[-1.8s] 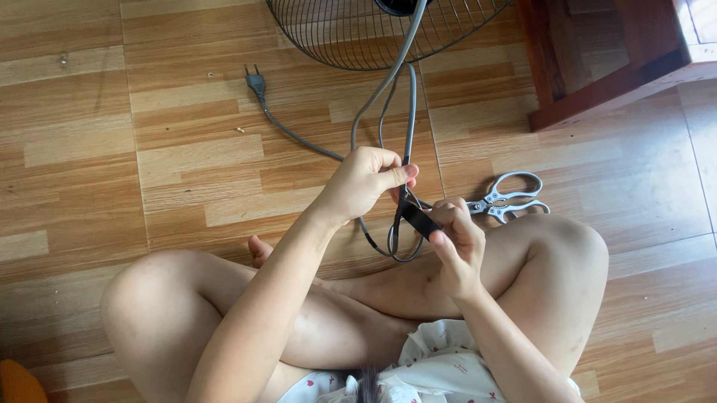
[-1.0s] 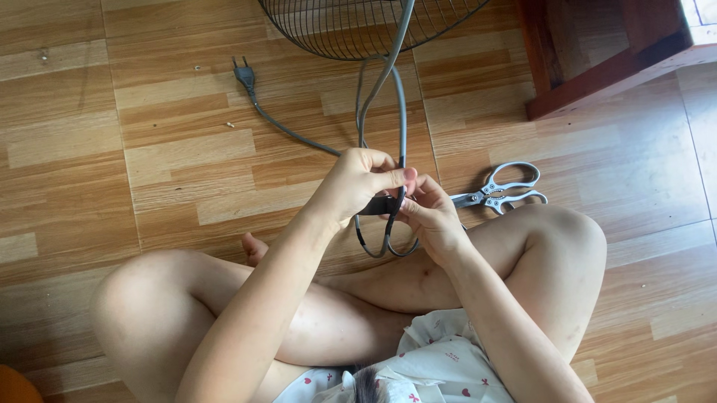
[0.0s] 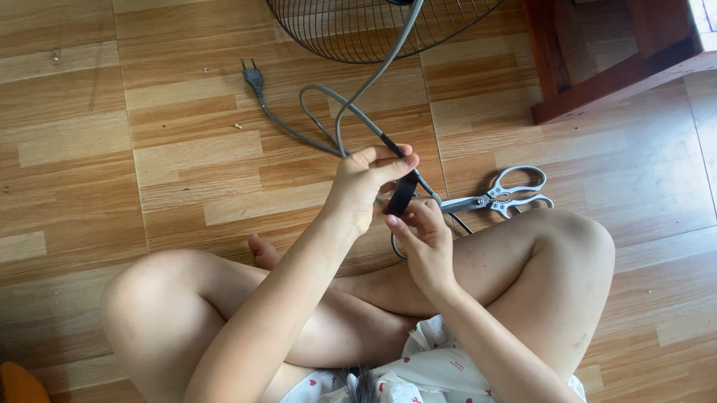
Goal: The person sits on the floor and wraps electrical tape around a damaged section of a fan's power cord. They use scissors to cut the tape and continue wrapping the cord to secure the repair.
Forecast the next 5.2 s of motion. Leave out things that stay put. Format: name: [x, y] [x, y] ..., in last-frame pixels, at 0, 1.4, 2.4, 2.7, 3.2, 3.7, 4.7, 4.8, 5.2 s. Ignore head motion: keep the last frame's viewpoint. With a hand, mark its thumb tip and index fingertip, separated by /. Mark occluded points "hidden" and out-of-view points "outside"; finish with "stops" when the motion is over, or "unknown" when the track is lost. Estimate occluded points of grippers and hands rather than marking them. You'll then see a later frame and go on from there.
black electrical tape roll: [402, 195] [421, 171] [410, 182] [410, 180] [401, 185] [392, 196] [408, 173] [402, 179] [398, 172]
gray fan power cord: [403, 158] [389, 172] [398, 172] [403, 168] [400, 161] [381, 166] [385, 177] [384, 174] [381, 170]
left hand: [407, 158]/[405, 156] [395, 170]/[397, 167] [399, 169]/[397, 163] [398, 166]/[396, 158] [404, 168]/[398, 144] [385, 165]/[379, 156] [389, 177]/[387, 167] [387, 176]/[386, 166] [383, 170]/[380, 162]
right hand: [389, 219]/[389, 209] [426, 176]/[418, 168] [427, 177]/[435, 174] [407, 212]/[430, 198] [400, 197]/[401, 187] [399, 205]/[392, 195] [433, 178]/[415, 169] [430, 181]/[436, 163] [384, 214]/[406, 184]

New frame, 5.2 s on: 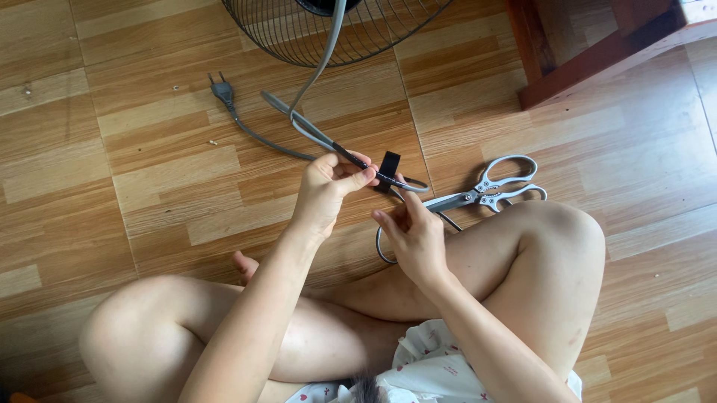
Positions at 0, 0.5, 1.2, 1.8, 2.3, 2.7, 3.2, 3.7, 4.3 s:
black electrical tape roll: [388, 170] [374, 197] [377, 200] [400, 170] [399, 167] [387, 178] [382, 180] [383, 198] [390, 193]
gray fan power cord: [369, 171] [359, 168] [360, 170] [366, 177] [363, 177] [361, 177] [358, 169] [354, 167] [360, 178]
left hand: [370, 171]/[367, 163] [363, 166]/[358, 158] [369, 173]/[371, 161] [374, 181]/[379, 170] [375, 182]/[378, 174] [372, 184]/[368, 177] [369, 175]/[366, 166] [363, 168]/[358, 161] [372, 181]/[370, 176]
right hand: [376, 215]/[397, 182] [353, 226]/[375, 207] [365, 213]/[374, 205] [462, 157]/[415, 161] [461, 152]/[411, 159] [441, 163]/[402, 175] [365, 218]/[385, 190] [370, 208]/[385, 211] [396, 188]/[392, 194]

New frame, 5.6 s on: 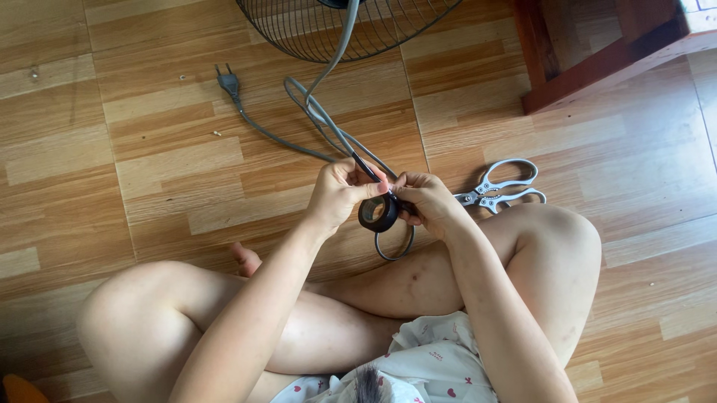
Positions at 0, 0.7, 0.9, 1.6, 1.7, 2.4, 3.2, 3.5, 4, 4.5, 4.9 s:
black electrical tape roll: [379, 212] [392, 190] [396, 179] [413, 169] [414, 166] [396, 170] [399, 174] [398, 195] [374, 162] [371, 146] [420, 169]
gray fan power cord: [378, 180] [384, 162] [382, 162] [382, 173] [384, 171] [387, 174] [415, 190] [428, 203] [392, 172] [384, 173] [388, 163]
left hand: [385, 186]/[382, 180] [363, 163]/[380, 165] [390, 228]/[394, 203] [408, 212]/[414, 210] [409, 211]/[415, 210] [401, 207]/[406, 201] [404, 212]/[412, 225] [408, 220]/[405, 237] [377, 192]/[389, 197] [375, 176]/[386, 189] [371, 172]/[381, 185]
right hand: [392, 183]/[394, 191] [395, 182]/[397, 172] [400, 177]/[395, 178] [404, 159]/[390, 166] [406, 155]/[389, 162] [394, 168]/[380, 176] [389, 162]/[379, 163] [420, 221]/[386, 204] [400, 156]/[405, 144] [371, 147]/[363, 115] [411, 181]/[423, 160]

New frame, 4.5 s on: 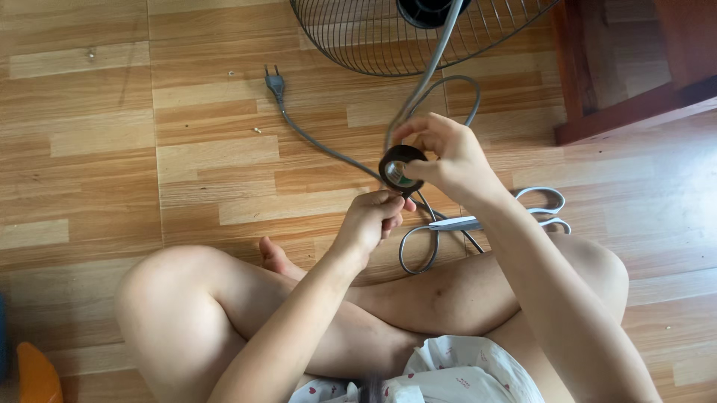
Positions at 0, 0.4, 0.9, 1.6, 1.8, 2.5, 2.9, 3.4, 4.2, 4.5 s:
black electrical tape roll: [403, 169] [448, 195] [411, 196] [410, 207] [402, 209] [421, 174] [438, 200] [403, 197] [396, 202] [400, 165]
gray fan power cord: [408, 195] [417, 187] [420, 202] [420, 211] [416, 205] [406, 200] [416, 188] [411, 202] [407, 207] [405, 198]
left hand: [399, 198]/[408, 211] [399, 193]/[408, 207] [402, 210]/[413, 230] [404, 210]/[408, 233] [402, 215]/[406, 239] [392, 194]/[401, 215] [393, 192]/[402, 214] [398, 205]/[409, 231] [399, 210]/[402, 235] [394, 192]/[396, 219]
right hand: [404, 169]/[399, 138] [437, 206]/[452, 187] [418, 221]/[415, 201] [391, 188]/[408, 174] [386, 206]/[391, 183] [415, 178]/[427, 149] [434, 209]/[445, 192] [411, 220]/[410, 201] [379, 199]/[381, 190] [400, 161]/[391, 134]

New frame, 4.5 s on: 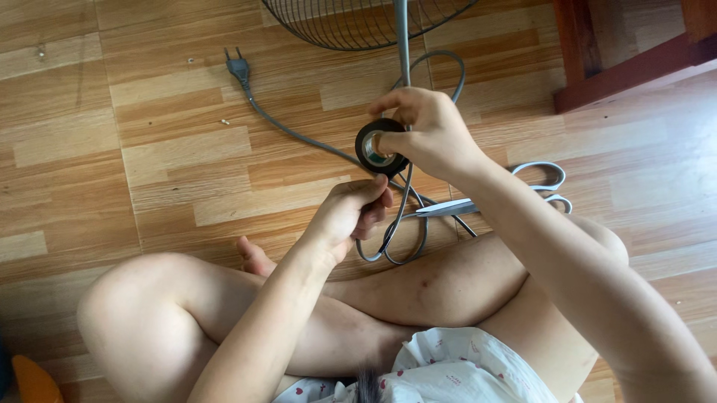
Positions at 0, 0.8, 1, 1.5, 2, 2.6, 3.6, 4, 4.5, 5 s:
black electrical tape roll: [383, 147] [413, 193] [388, 186] [392, 188] [373, 180] [399, 169] [384, 182] [393, 175] [406, 166] [410, 190]
gray fan power cord: [392, 181] [412, 197] [397, 191] [390, 181] [390, 183] [382, 191] [401, 187] [407, 209] [395, 186] [400, 182]
left hand: [379, 175]/[383, 204] [394, 204]/[408, 232] [388, 198]/[403, 217] [384, 188]/[385, 214] [382, 195]/[386, 220] [371, 184]/[380, 206] [391, 197]/[393, 218] [399, 200]/[402, 208] [383, 183]/[395, 205] [385, 188]/[394, 213]
right hand: [382, 143]/[372, 113] [401, 205]/[408, 183] [390, 211]/[392, 179] [401, 164]/[397, 151] [366, 178]/[371, 172] [400, 183]/[393, 144] [406, 205]/[401, 177] [380, 188]/[392, 172] [411, 174]/[408, 152] [408, 210]/[410, 191]

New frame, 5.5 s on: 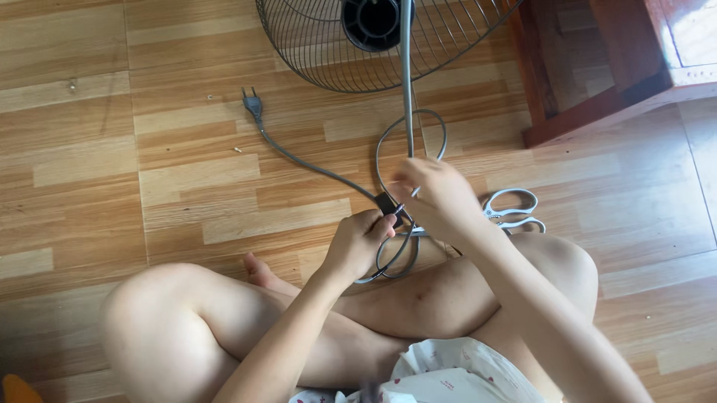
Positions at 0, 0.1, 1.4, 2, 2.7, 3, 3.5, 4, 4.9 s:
black electrical tape roll: [389, 208] [390, 209] [416, 220] [408, 221] [387, 197] [412, 227] [389, 210] [416, 196] [399, 211]
gray fan power cord: [399, 210] [396, 226] [394, 210] [389, 211] [404, 222] [407, 219] [409, 224] [388, 203] [402, 204]
left hand: [390, 217]/[389, 233] [391, 219]/[392, 230] [377, 210]/[383, 236] [376, 215]/[378, 238] [389, 224]/[398, 250] [395, 224]/[406, 243] [399, 232]/[407, 250] [374, 209]/[384, 220] [393, 213]/[398, 234]
right hand: [403, 192]/[407, 184] [377, 199]/[388, 192] [422, 241]/[423, 217] [421, 216]/[412, 229] [399, 218]/[390, 197] [427, 181]/[427, 176] [378, 204]/[373, 192] [419, 211]/[415, 185] [429, 205]/[429, 189]

